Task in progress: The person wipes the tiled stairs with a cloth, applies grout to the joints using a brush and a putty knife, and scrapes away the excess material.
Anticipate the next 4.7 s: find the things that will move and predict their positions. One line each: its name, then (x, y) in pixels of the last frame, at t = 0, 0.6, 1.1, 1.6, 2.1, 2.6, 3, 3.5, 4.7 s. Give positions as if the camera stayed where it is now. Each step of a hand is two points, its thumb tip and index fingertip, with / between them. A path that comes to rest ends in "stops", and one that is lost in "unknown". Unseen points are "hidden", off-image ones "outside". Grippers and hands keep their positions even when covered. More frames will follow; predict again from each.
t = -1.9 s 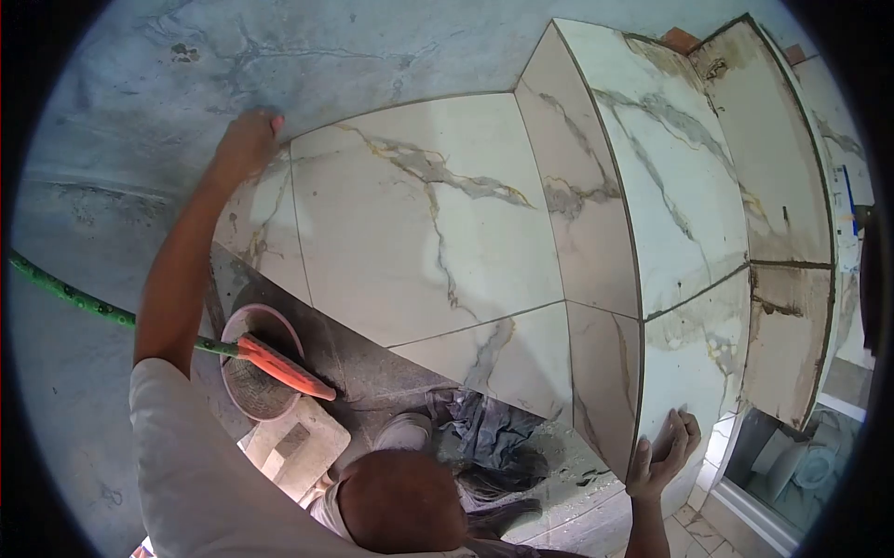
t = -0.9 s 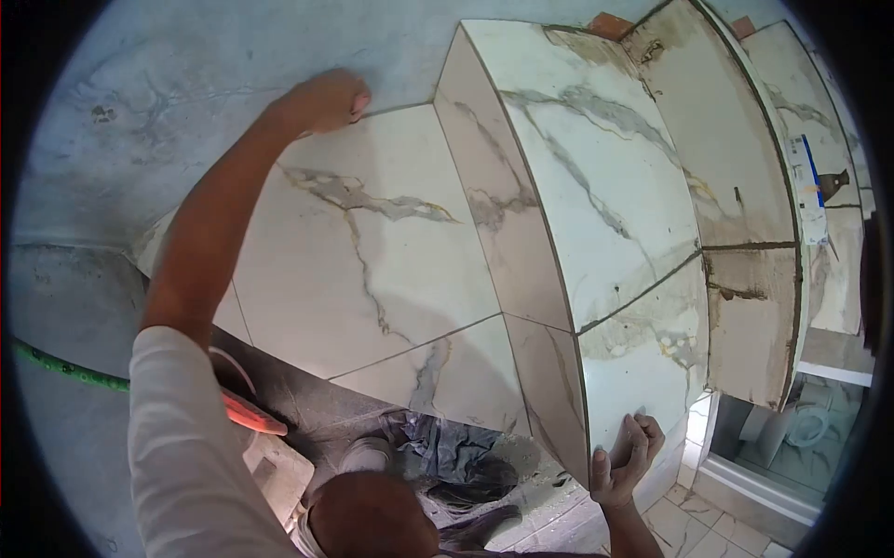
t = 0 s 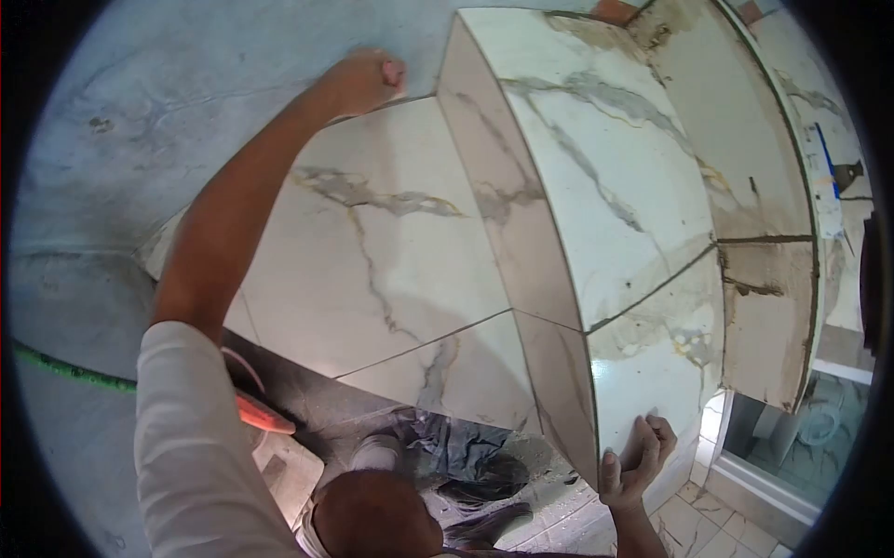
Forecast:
red-handled paintbrush: (393, 73) (169, 198) (194, 201) (214, 214) (165, 229) (199, 227) (185, 212) (189, 227) (358, 296)
left hand: (379, 84)/(375, 91) (175, 195)/(170, 192) (192, 208)/(194, 199) (207, 214)/(208, 202) (162, 220)/(161, 225) (184, 225)/(187, 230) (181, 205)/(184, 213) (175, 214)/(188, 231) (336, 301)/(326, 306)
right hand: (607, 452)/(642, 418) (608, 452)/(643, 416) (614, 451)/(643, 416) (612, 452)/(642, 418) (614, 450)/(642, 418) (611, 450)/(641, 418) (611, 451)/(641, 420) (610, 450)/(640, 418) (815, 386)/(823, 380)

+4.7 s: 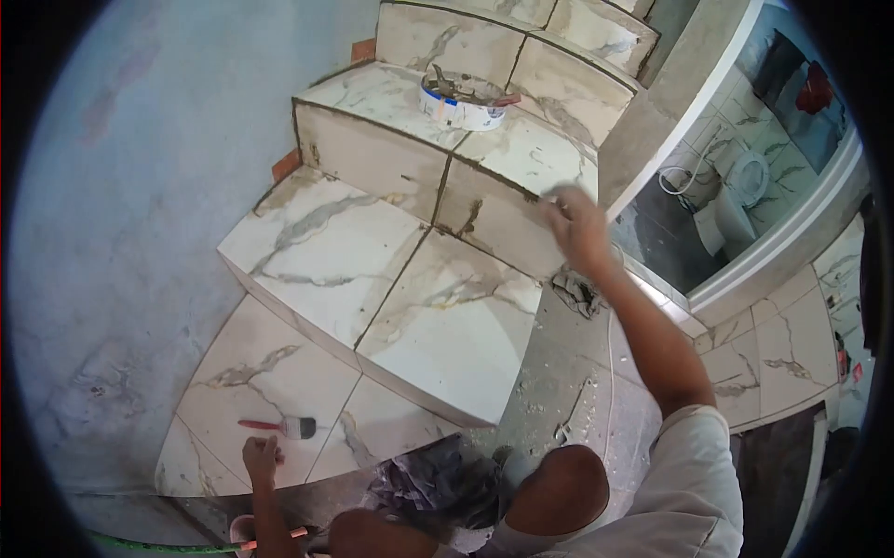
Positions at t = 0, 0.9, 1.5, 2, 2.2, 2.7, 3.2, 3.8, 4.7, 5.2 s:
putty knife: (443, 84) (470, 90) (515, 78) (500, 119) (521, 152) (302, 434) (213, 412) (204, 421) (239, 457) (201, 409)
left hand: (271, 434)/(269, 440) (231, 475)/(230, 479) (331, 390)/(322, 383) (277, 526)/(270, 524) (264, 527)/(264, 530) outside unknown
right hand: (543, 207)/(547, 195) (486, 95)/(479, 90) (534, 73)/(533, 69) (497, 133)/(514, 135) (536, 156)/(541, 151) (246, 399)/(256, 409) (191, 415)/(197, 412) (188, 426)/(188, 423) (211, 456)/(214, 455) (185, 414)/(192, 422)

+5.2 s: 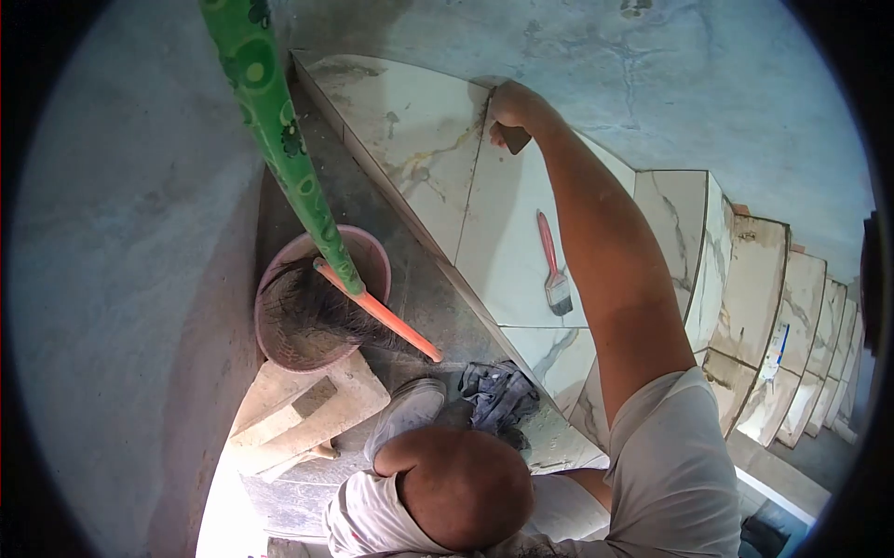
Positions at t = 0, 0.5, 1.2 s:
putty knife: (513, 135) (488, 231) (492, 228)
right hand: (496, 109)/(488, 121) (469, 192)/(473, 208) (473, 201)/(472, 215)

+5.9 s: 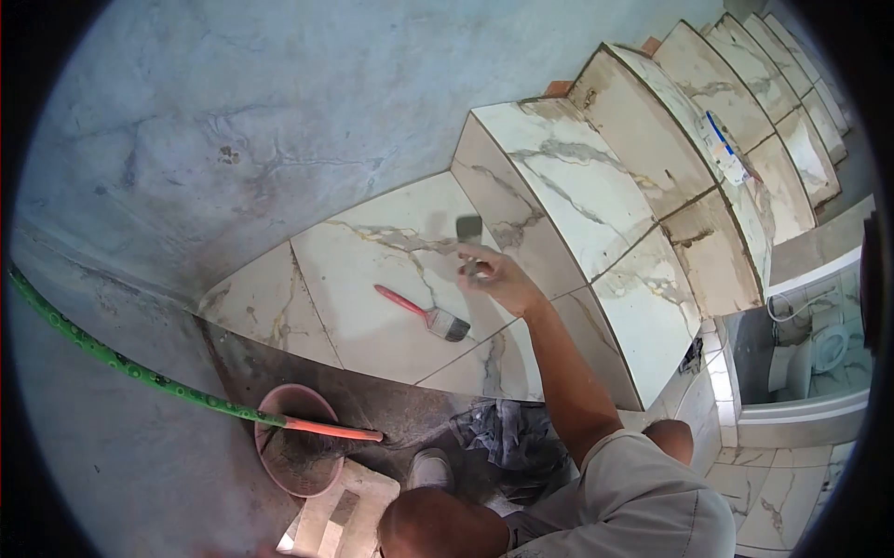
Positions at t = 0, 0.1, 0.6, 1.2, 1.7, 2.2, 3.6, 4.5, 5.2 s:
putty knife: hidden (457, 237) (462, 182) (454, 173) stops

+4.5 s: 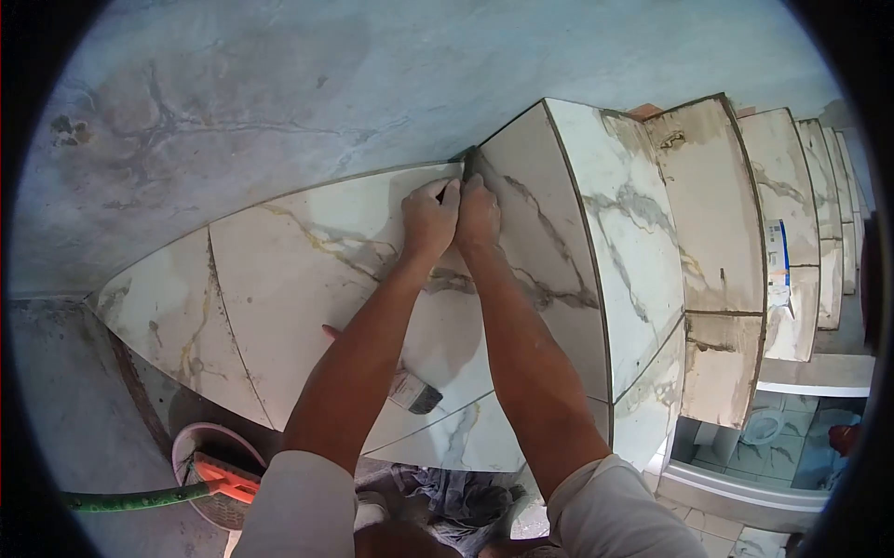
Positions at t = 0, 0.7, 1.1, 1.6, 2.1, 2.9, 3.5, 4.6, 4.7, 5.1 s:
putty knife: (471, 165) (473, 166) (477, 168) (475, 171) (464, 168) (447, 156) (459, 156) (484, 429) (532, 474) (672, 375)
left hand: (455, 179)/(451, 176) (444, 199)/(445, 189) (322, 229)/(315, 208) (318, 238)/(309, 212) (321, 240)/(313, 213) (331, 244)/(325, 215) (335, 243)/(329, 212) (326, 240)/(322, 215) (329, 263)/(326, 238) (363, 373)/(362, 360)
right hand: (452, 186)/(469, 187) (457, 189)/(470, 186) (470, 185)/(473, 187) (468, 187)/(472, 186) (461, 186)/(467, 185) (417, 162)/(454, 168) (424, 166)/(453, 169) (494, 457)/(508, 426) (543, 491)/(555, 465) (644, 401)/(656, 387)

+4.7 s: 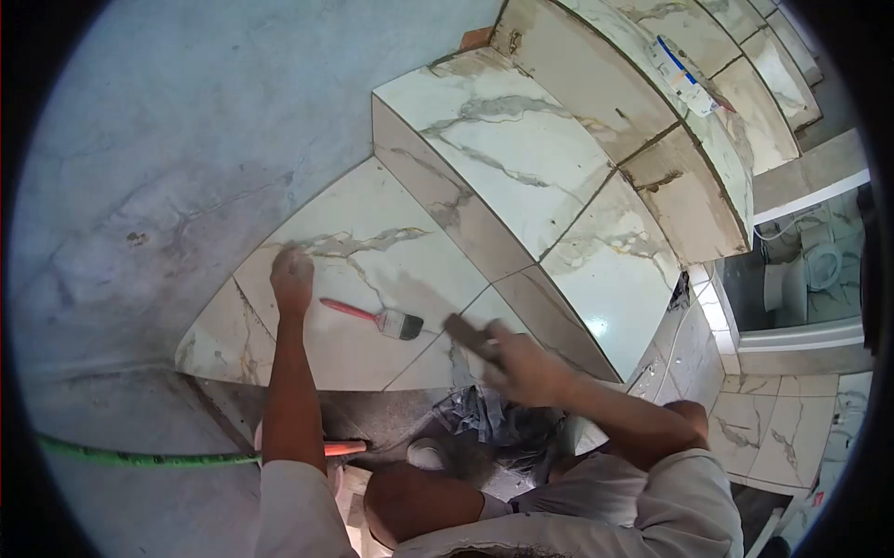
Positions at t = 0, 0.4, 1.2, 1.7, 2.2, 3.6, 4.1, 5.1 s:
red-handled paintbrush: (377, 318) (378, 314) (364, 164) (161, 356) (209, 303) (181, 335) (209, 300) (240, 325)
putty knife: (471, 339) (584, 215) (587, 213) (586, 213) (584, 213) stops
left hand: (309, 261)/(300, 246) (349, 317)/(344, 309) (361, 153)/(357, 162) (166, 338)/(172, 343) (212, 305)/(213, 301) (178, 333)/(179, 335) (204, 307)/(203, 308) (243, 334)/(246, 336)
right hand: (490, 354)/(492, 328) (570, 250)/(577, 233) (570, 237)/(580, 220) (571, 238)/(579, 218) (568, 236)/(577, 226) (568, 238)/(578, 220) (567, 242)/(577, 222) (565, 237)/(573, 230)

